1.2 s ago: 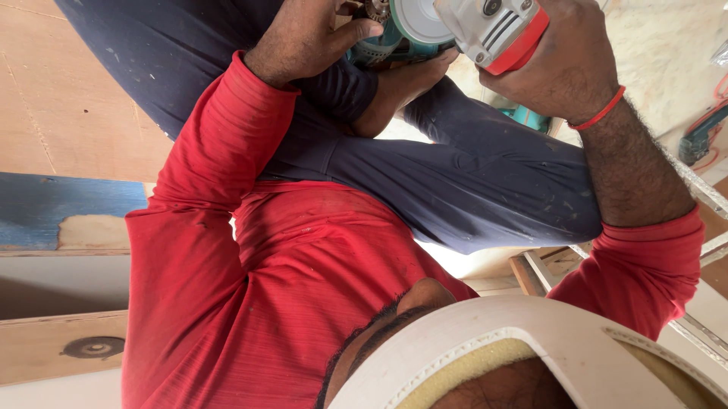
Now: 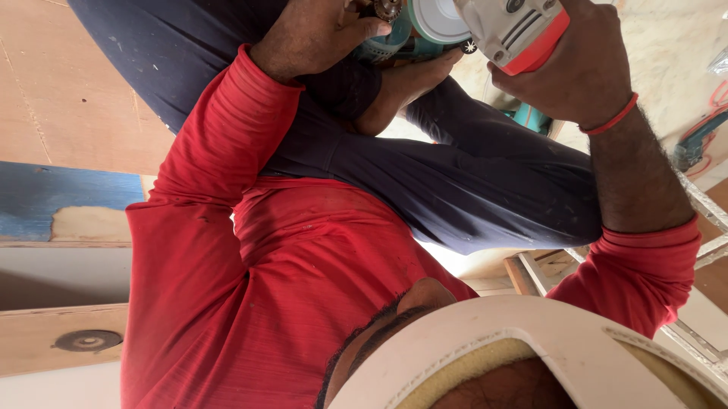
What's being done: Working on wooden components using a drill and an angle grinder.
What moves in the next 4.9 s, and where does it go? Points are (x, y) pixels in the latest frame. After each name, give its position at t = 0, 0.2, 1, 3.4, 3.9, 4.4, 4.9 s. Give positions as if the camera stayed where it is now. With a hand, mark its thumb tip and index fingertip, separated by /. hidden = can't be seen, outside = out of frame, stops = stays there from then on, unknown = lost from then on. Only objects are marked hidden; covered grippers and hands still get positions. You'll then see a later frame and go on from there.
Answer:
red and black angle grinder: (523, 34) (517, 35) (515, 37) (582, 44) (579, 47) (584, 44) outside
teal electric drill: (388, 37) (388, 37) (386, 37) hidden hidden (390, 26) (370, 14)
right hand: (489, 66)/(522, 5) (490, 67)/outside (489, 71)/outside (563, 41)/(589, 27) (565, 45)/(591, 26) (569, 39)/(599, 16) outside

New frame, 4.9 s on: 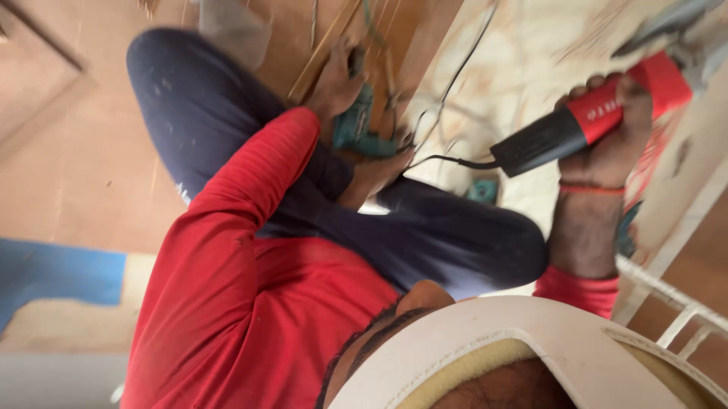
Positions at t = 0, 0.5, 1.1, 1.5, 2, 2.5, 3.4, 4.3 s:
red and black angle grinder: (609, 108) (593, 114) (562, 122) (557, 118) (540, 113) (542, 102) (547, 91) (544, 91)
teal electric drill: (356, 125) (339, 91) stops
left hand: (363, 74)/(344, 38) (429, 156)/(440, 119) (460, 179)/(475, 170) (457, 182)/(475, 159) (450, 181)/(464, 144) (449, 174)/(462, 141) (454, 165)/(468, 138) (465, 178)/(484, 138)
right hand: (619, 90)/(608, 84) (606, 96)/(597, 93) (574, 96)/(568, 93) (567, 91)/(563, 86) (552, 82)/(547, 76) (551, 77)/(546, 70) (555, 66)/(546, 64) (528, 81)/(541, 64)

